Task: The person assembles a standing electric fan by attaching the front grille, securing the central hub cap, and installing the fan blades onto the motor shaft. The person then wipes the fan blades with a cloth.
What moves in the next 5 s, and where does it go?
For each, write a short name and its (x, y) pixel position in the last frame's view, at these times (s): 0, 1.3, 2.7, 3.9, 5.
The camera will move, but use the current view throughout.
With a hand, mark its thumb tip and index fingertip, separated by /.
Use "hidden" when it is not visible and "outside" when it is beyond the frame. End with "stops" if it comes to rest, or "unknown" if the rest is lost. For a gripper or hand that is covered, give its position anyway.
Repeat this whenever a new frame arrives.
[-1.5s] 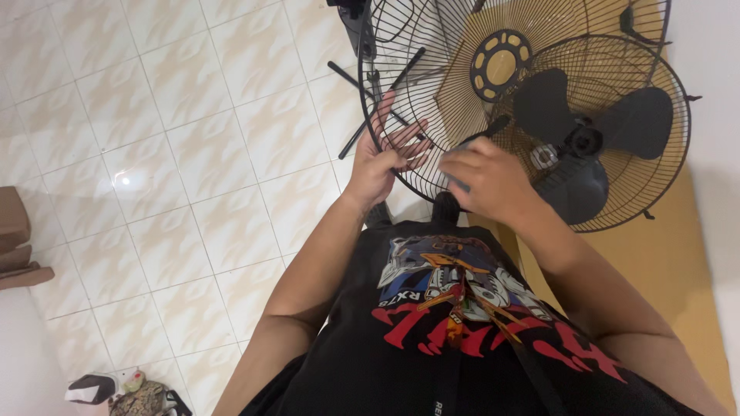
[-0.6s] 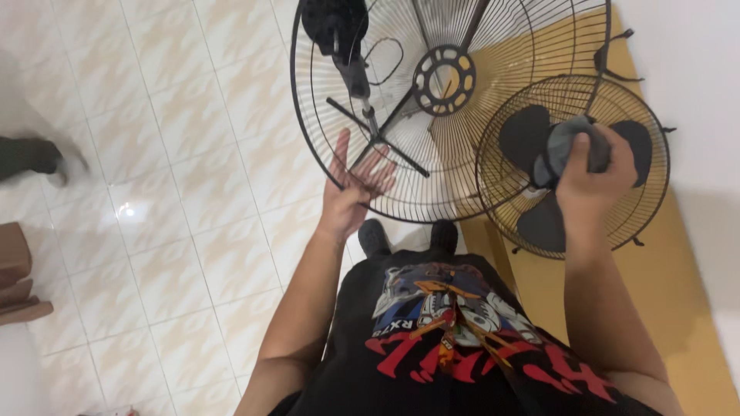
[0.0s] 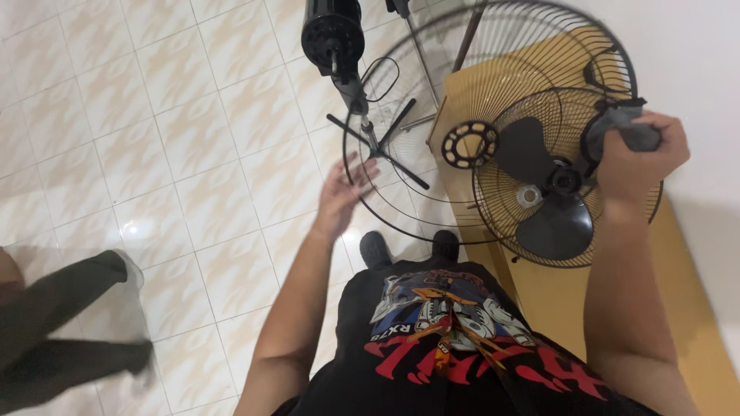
black wire rear fan grille with ring hub: (480, 133) (512, 175) (495, 173) (483, 154) (496, 164)
gray and yellow cloth: (619, 131) (416, 110) (456, 129) (462, 150) (422, 174)
left hand: (361, 190)/(356, 151) (393, 221)/(411, 167) (395, 235)/(404, 184) (391, 230)/(386, 177) (407, 232)/(412, 184)
right hand: (618, 137)/(631, 129) (415, 125)/(405, 118) (444, 151)/(448, 125) (456, 156)/(451, 142) (409, 170)/(414, 164)

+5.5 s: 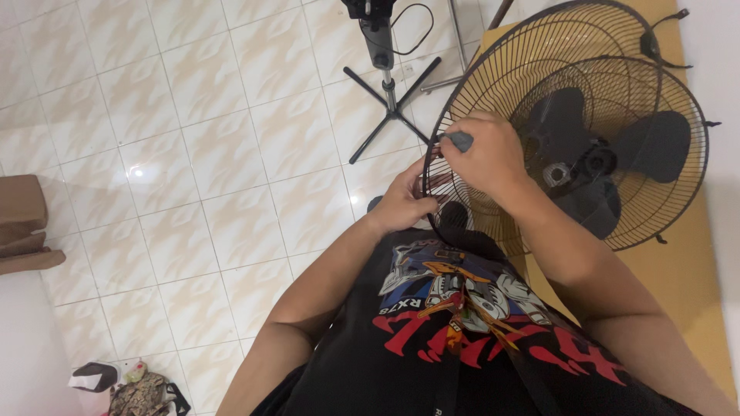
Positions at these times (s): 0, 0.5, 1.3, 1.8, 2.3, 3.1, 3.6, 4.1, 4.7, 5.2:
black wire rear fan grille with ring hub: (540, 139) (534, 140) (539, 138) (530, 136) (536, 134) (522, 113) (474, 85) (485, 111) (537, 112) (536, 119)
gray and yellow cloth: (460, 141) (458, 151) (462, 157) (458, 165) (439, 166) (420, 207) (482, 203) (613, 96) outside (480, 57)
left hand: (436, 203)/(445, 149) (438, 208)/(443, 154) (439, 208)/(448, 155) (434, 209)/(440, 158) (429, 215)/(436, 168) (402, 155)/(431, 140) (353, 152)/(393, 129) (375, 166)/(402, 139) (437, 185)/(453, 141) (426, 191)/(448, 147)
right hand: (447, 142)/(452, 136) (444, 147)/(448, 142) (441, 153)/(442, 146) (435, 165)/(436, 158) (424, 163)/(423, 148) (419, 216)/(405, 204) (481, 221)/(467, 210) (584, 112)/(577, 96) outside (457, 89)/(458, 79)

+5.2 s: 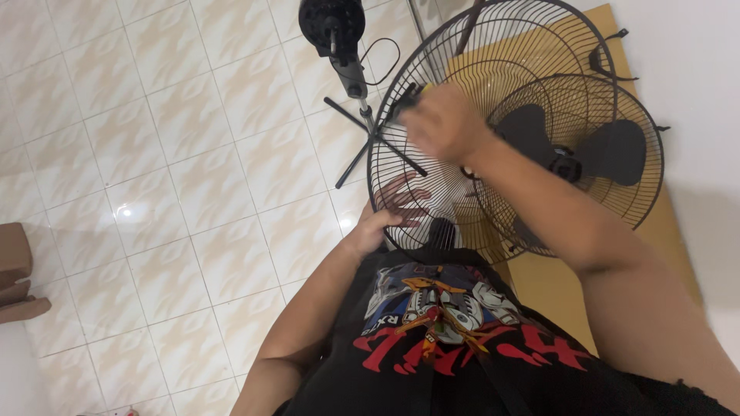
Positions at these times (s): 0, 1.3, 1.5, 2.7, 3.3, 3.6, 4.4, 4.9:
black wire rear fan grille with ring hub: (488, 144) (453, 139) (459, 136) (426, 124) (448, 114) (433, 132) (410, 180) (403, 186)
gray and yellow cloth: (410, 104) (448, 162) (465, 138) (589, 183) (598, 223) stops
left hand: (393, 221)/(412, 176) (378, 224)/(389, 175) (381, 224)/(391, 174) (343, 208)/(359, 164) (362, 186)/(373, 170) (274, 112)/(312, 96) (372, 126)/(381, 111) (393, 144)/(393, 140)
right hand: (407, 125)/(405, 117) (445, 157)/(445, 152) (457, 136)/(459, 127) (583, 180)/(595, 173) (589, 140)/(586, 84) (549, 157)/(546, 117) (507, 143)/(496, 120) (419, 152)/(419, 131)

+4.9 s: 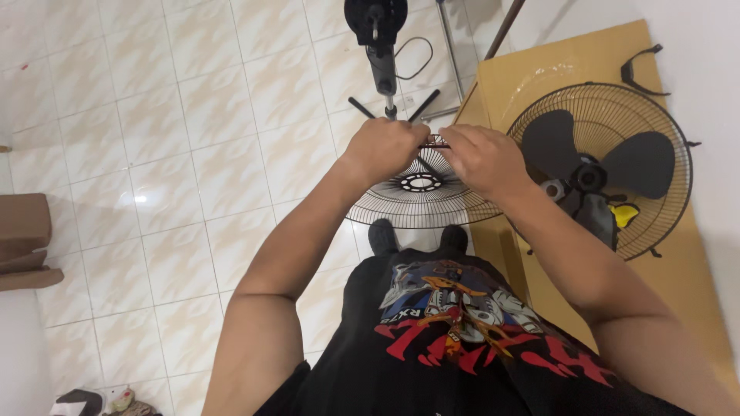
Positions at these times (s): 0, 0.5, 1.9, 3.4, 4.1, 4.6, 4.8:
black wire rear fan grille with ring hub: (422, 183) (426, 199) (425, 195) (424, 183) (414, 184) (425, 149) (438, 146)
left hand: (417, 142)/(417, 140) (424, 146)/(405, 144) (424, 138)/(402, 135) (420, 144)/(413, 125) (393, 140)/(391, 133) (336, 142)/(336, 136) (395, 188)/(403, 184)
right hand: (441, 152)/(444, 131) (433, 148)/(446, 136) (447, 139)/(477, 137) (452, 140)/(464, 133) (456, 134)/(458, 116) (525, 109)/(528, 119) (552, 119)/(530, 121)

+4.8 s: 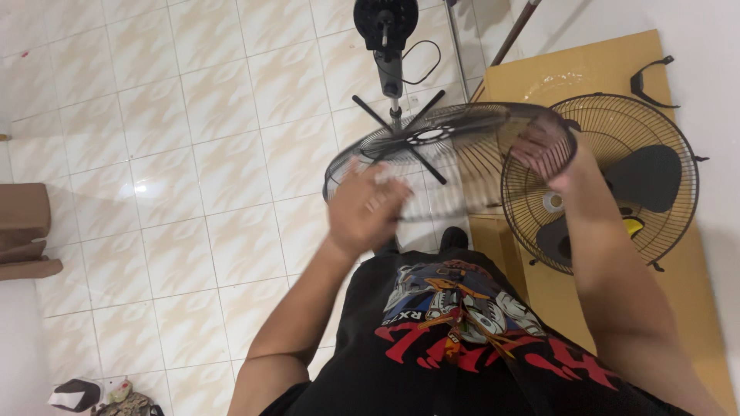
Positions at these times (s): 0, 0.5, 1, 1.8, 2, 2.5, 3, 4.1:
black wire rear fan grille with ring hub: (439, 148) (445, 155) (437, 141) (428, 142) (442, 158) (449, 170) (453, 171) (418, 197)
left hand: (395, 196)/(403, 193) (395, 226)/(405, 214) (405, 172)/(403, 152) (445, 194)/(420, 168) (445, 213)/(434, 179) (432, 197)/(430, 166) (383, 116)/(362, 127) (351, 111)/(354, 122)
right hand: (557, 119)/(534, 121) (537, 130)/(547, 106) (485, 156)/(518, 114) (484, 200)/(500, 175) (453, 198)/(451, 182) (446, 201)/(463, 193) (450, 199)/(464, 190) (497, 136)/(508, 164)

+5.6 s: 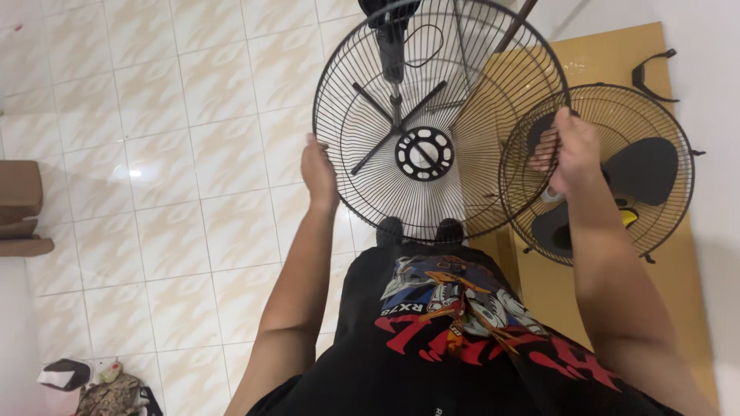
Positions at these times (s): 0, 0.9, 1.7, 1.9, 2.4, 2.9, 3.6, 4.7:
black wire rear fan grille with ring hub: (428, 141) (440, 144) (383, 163) (374, 160) (401, 168) (414, 155) (445, 159) (450, 117)
left hand: (309, 133)/(326, 147) (380, 161)/(336, 122) (246, 145)/(264, 163) (258, 154)/(268, 179) (340, 159)/(319, 185) (354, 141)/(326, 169) (384, 150)/(360, 161) (344, 130)/(346, 135)
right hand: (566, 109)/(552, 135) (505, 161)/(561, 127) (607, 119)/(610, 120) (635, 109)/(632, 105) (637, 112)/(636, 106) (640, 106)/(636, 107) (547, 178)/(521, 162) (559, 145)/(594, 128)

